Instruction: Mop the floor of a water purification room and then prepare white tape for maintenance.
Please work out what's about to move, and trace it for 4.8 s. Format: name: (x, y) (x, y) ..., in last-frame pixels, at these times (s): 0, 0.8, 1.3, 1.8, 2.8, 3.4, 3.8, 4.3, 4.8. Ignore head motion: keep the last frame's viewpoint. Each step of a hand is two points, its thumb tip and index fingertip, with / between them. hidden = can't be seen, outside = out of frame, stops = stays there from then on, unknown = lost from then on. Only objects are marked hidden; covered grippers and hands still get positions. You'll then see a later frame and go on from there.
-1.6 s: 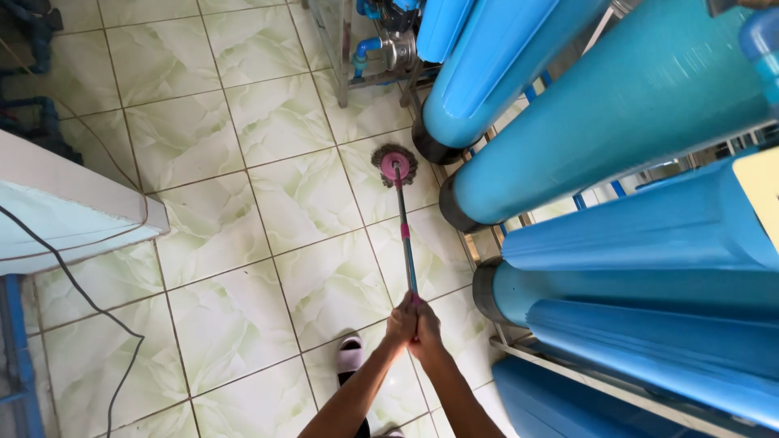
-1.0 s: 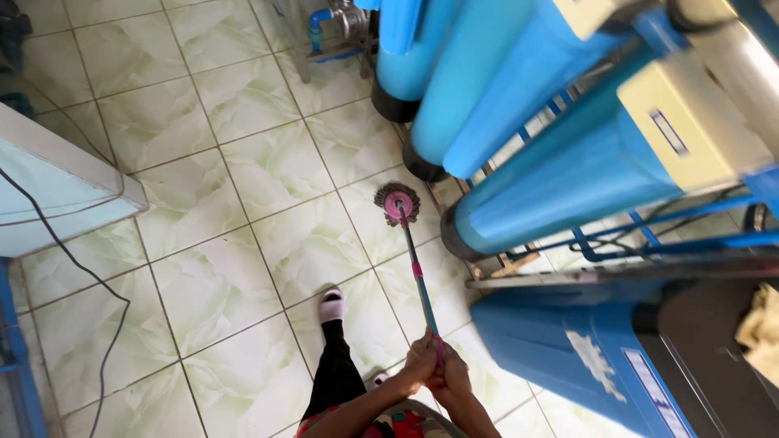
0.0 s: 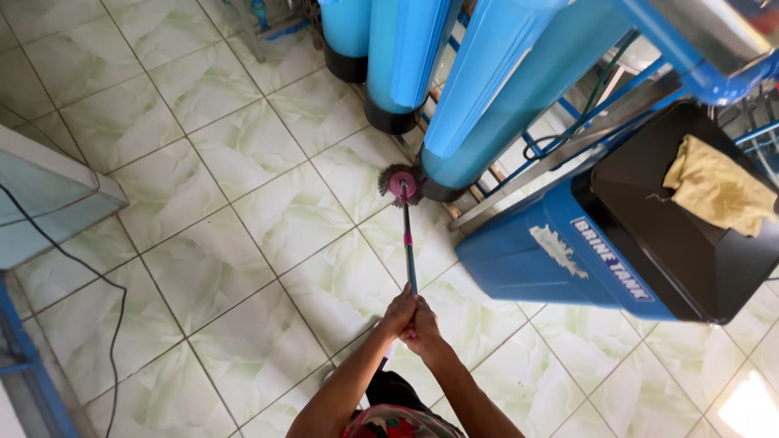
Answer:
pink spin mop with gray handle: (408, 238) (431, 251) (411, 309) (384, 301) (353, 295) (326, 306) (337, 368) outside outside
left hand: (417, 295)/(409, 283) (436, 311)/(432, 294) (440, 380)/(432, 358) (408, 363)/(400, 345) (396, 352)/(406, 361) (369, 344)/(377, 357) (386, 405)/(398, 415) outside outside
right hand: (422, 303)/(414, 300) (440, 315)/(434, 313) (448, 390)/(435, 381) (414, 373)/(402, 375) (399, 363)/(395, 350) (367, 371)/(359, 360) outside outside outside

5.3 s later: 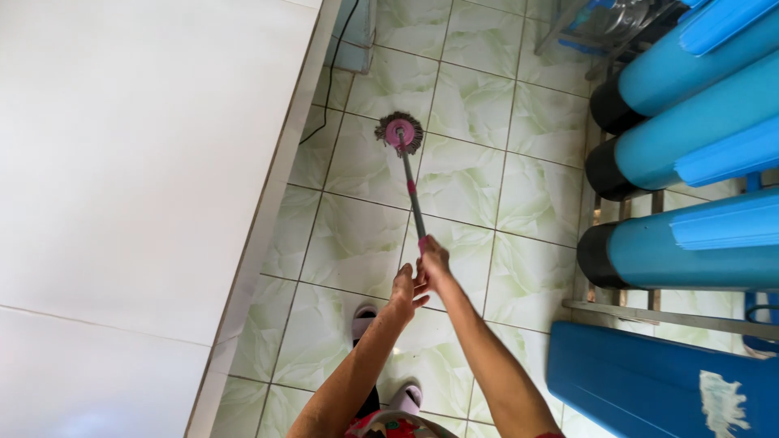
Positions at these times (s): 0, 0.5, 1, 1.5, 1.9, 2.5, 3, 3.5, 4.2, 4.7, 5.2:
pink spin mop with gray handle: (411, 187) (404, 293) (380, 320) (339, 257) (355, 337) (321, 313) (272, 318) (295, 333) (238, 300) (251, 290) (277, 350)
left hand: (409, 265)/(418, 269) (442, 357)/(457, 378) (424, 372)/(444, 383) (373, 309)/(386, 312) (418, 372)/(442, 380) (376, 344)/(402, 352) (334, 343)/(352, 349) (364, 355)/(387, 353) (305, 317)/(320, 324) (310, 312)/(328, 320) (353, 357)/(378, 354)
right hand: (424, 240)/(428, 232) (449, 374)/(438, 360) (424, 393)/(417, 380) (374, 324)/(372, 308) (429, 406)/(416, 384) (376, 367)/(367, 362) (328, 377)/(318, 368) (360, 391)/(345, 378) (297, 346)/(285, 332) (307, 340)/(293, 327) (346, 393)/(334, 388)

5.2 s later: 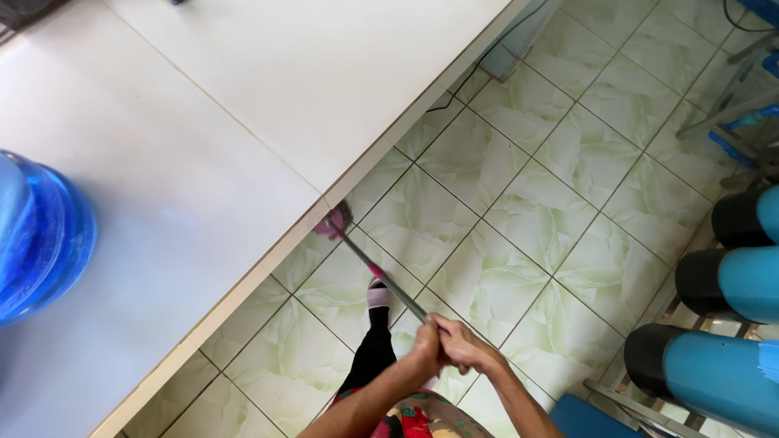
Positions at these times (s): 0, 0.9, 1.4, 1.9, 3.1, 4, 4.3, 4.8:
pink spin mop with gray handle: (376, 270) (393, 276) (378, 258) (340, 310) (315, 259) (374, 283) (356, 269) (377, 343)
left hand: (426, 313)/(448, 323) (443, 318)/(441, 330) (413, 299)/(423, 315) (392, 359)/(394, 365) (359, 304)/(350, 307) (398, 348)/(390, 348) (362, 339)/(359, 332) (343, 436)/(341, 405)
right hand: (433, 326)/(420, 318) (458, 340)/(446, 321) (418, 318)/(410, 314) (393, 375)/(387, 364) (353, 325)/(348, 315) (391, 365)/(389, 356) (375, 332)/(373, 334) (351, 396)/(346, 396)

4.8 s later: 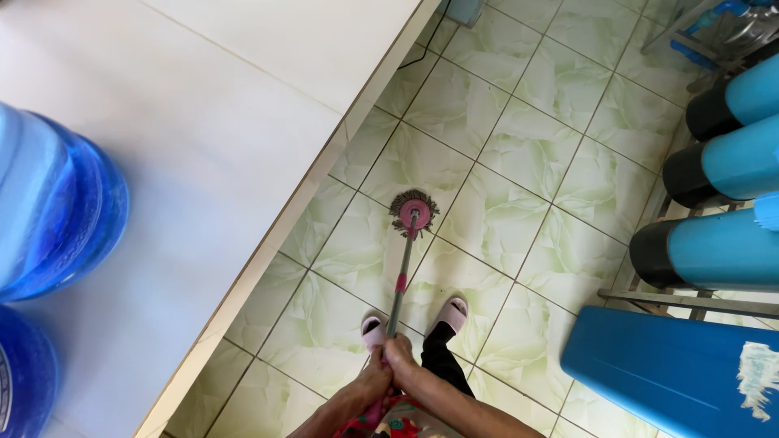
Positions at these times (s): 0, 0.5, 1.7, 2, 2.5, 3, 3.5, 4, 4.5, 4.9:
pink spin mop with gray handle: (400, 281) (431, 242) (498, 210) (505, 239) (524, 268) (578, 197) (573, 247) (588, 271) (610, 312) (626, 333)
left hand: (388, 367)/(378, 342) (421, 315)/(420, 310) (495, 265)/(483, 261) (501, 305)/(490, 308) (512, 324)/(510, 323) (572, 238)/(565, 242) (550, 303)/(544, 312) (559, 316)/(563, 318) (582, 372)/(577, 370) (600, 394)/(598, 411)
right hand: (386, 335)/(381, 337) (411, 293)/(408, 300) (496, 273)/(489, 279) (497, 315)/(494, 321) (513, 331)/(514, 329) (570, 240)/(571, 245) (568, 308)/(567, 303) (574, 319)/(575, 319) (605, 386)/(604, 378) (633, 408)/(633, 405)

